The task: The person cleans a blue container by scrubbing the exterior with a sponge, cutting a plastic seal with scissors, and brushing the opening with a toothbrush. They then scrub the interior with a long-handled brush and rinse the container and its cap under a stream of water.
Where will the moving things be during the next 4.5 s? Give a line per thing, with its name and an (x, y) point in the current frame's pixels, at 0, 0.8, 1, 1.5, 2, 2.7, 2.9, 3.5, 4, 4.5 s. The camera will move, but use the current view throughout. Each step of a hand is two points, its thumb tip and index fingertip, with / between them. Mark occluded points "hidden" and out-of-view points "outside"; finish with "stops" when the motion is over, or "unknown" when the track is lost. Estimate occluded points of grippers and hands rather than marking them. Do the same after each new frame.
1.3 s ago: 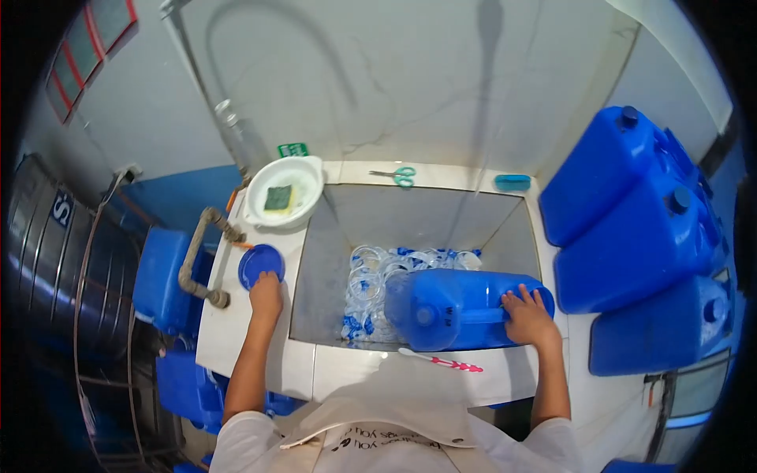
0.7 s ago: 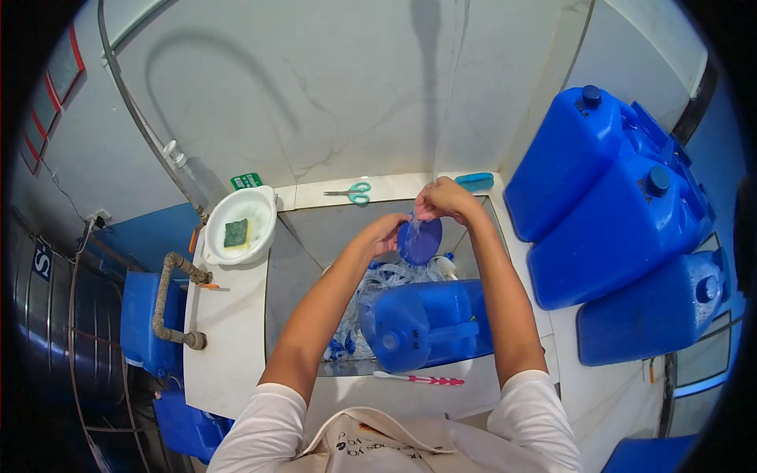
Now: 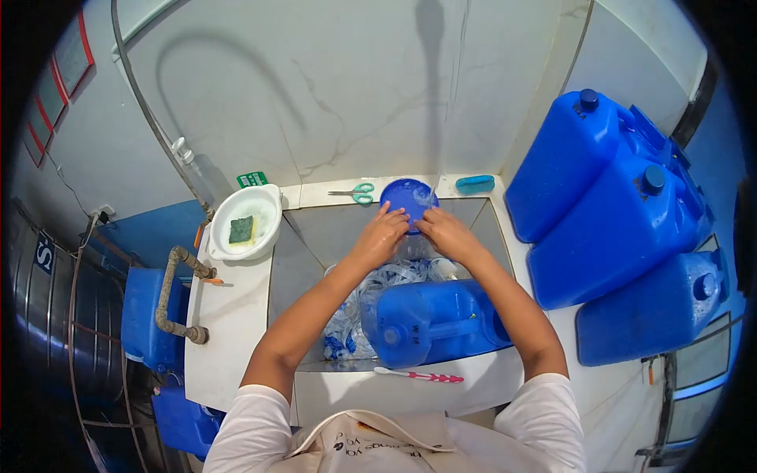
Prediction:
blue plastic water container: (435, 322) (392, 303) (369, 307) (367, 306) (366, 307) (367, 303) (373, 303) (393, 298) (387, 303) (388, 275)
round blue screw lid: (408, 203) (414, 210) (427, 209) (417, 206) (411, 223) (452, 226) (465, 219) (437, 264) (425, 277) (398, 201)
left hand: (406, 234)/(410, 227) (370, 303)/(369, 290) (341, 305)/(336, 297) (336, 308)/(331, 301) (335, 312)/(330, 304) (341, 302)/(333, 296) (350, 299)/(343, 294) (382, 296)/(377, 290) (369, 297)/(362, 291) (376, 238)/(364, 236)
right hand: (430, 235)/(420, 225) (419, 209)/(414, 209) (426, 239)/(421, 232) (425, 235)/(416, 227) (408, 224)/(407, 221) (462, 207)/(465, 200) (488, 195)/(480, 194) (405, 261)/(427, 231) (408, 256)/(428, 243) (430, 189)/(422, 194)

